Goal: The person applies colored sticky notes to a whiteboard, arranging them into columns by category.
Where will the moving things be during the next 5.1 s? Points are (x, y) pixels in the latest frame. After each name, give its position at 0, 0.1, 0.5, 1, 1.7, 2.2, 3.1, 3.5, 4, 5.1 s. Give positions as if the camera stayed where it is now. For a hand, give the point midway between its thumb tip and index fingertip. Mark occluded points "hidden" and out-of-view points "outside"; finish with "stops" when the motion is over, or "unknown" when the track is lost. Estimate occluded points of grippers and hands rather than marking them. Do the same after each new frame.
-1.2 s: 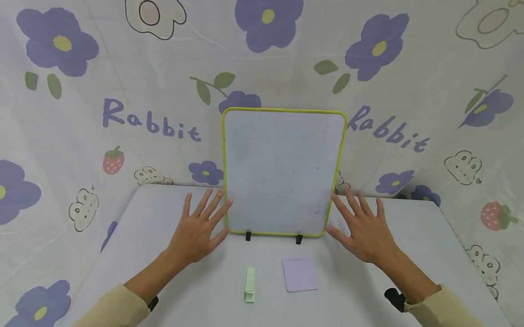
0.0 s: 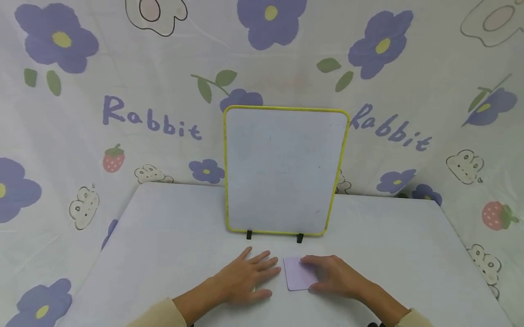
purple square sticky note: (299, 273) (299, 273) (299, 273) (299, 272) (298, 268) (298, 268) (298, 266) (300, 259) (300, 255) (302, 240)
left hand: (280, 269) (281, 271) (282, 274) (282, 275) (285, 276) (285, 278) (288, 276) stops
right hand: (306, 264) (306, 264) (307, 268) (309, 268) (309, 263) (310, 265) (311, 263) (309, 249) (311, 245) (313, 234)

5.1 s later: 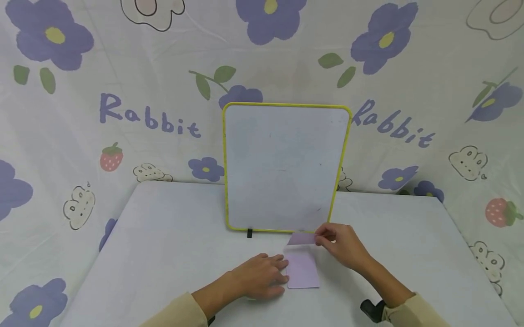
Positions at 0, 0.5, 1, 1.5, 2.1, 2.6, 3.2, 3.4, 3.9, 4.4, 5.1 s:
purple square sticky note: (303, 239) (306, 193) (311, 155) (310, 140) (308, 145) (307, 147) stops
left hand: (289, 274) (289, 274) (289, 275) (290, 275) (289, 273) (293, 232) (289, 155) stops
right hand: (314, 232) (321, 198) (324, 165) (324, 151) (320, 156) (319, 158) (318, 159) (318, 159) (310, 160) (304, 157) (309, 157)

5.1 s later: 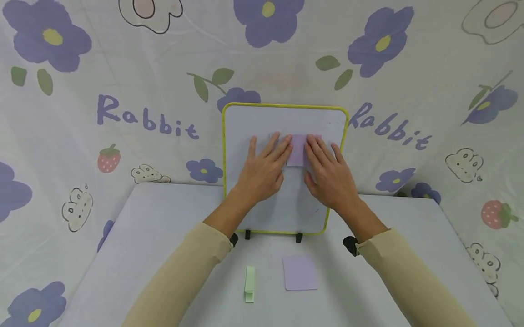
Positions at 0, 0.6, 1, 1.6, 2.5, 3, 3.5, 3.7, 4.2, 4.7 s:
right hand: (307, 159) (310, 156) (305, 161) (301, 167) (304, 221) (305, 251) (309, 263) stops

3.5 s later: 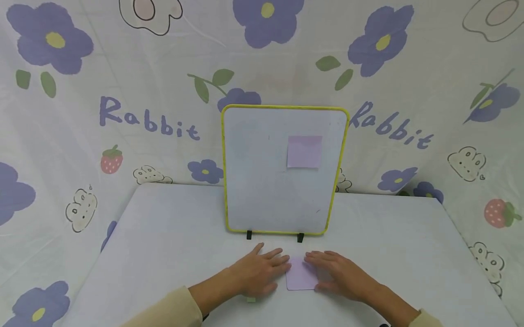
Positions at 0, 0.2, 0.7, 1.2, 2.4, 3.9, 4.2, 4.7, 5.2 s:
purple square sticky note: (300, 273) (300, 273) (300, 273) (301, 271) (298, 266) (300, 226) (301, 210) (299, 193) (299, 192)
left hand: (287, 264) (287, 267) (287, 268) (287, 268) (284, 273) stops
right hand: (310, 262) (312, 262) (313, 263) (312, 261) (312, 253) (315, 227) (314, 216) (312, 202) (313, 198)

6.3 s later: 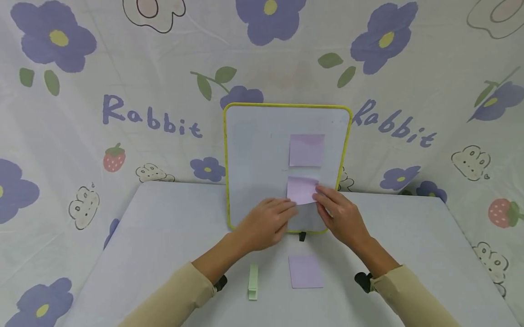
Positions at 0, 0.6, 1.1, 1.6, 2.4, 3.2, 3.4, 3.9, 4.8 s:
left hand: (294, 212) (292, 192) stops
right hand: (315, 198) (315, 198) (310, 195) (299, 192) (313, 193) (315, 195) (314, 196) (311, 195) (300, 194)

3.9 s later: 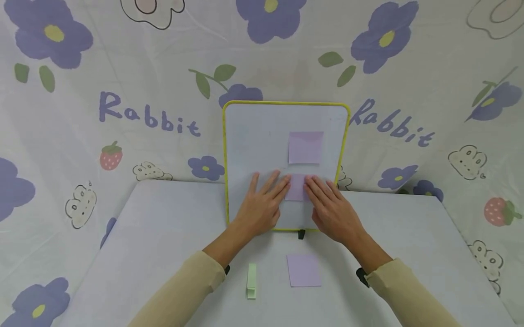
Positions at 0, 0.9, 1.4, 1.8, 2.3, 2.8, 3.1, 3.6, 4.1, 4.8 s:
left hand: (286, 191) (286, 192) (270, 216) (249, 243) (248, 264) (249, 266) (248, 267) (247, 268) stops
right hand: (310, 194) (299, 193) (279, 222) (266, 250) (262, 259) stops

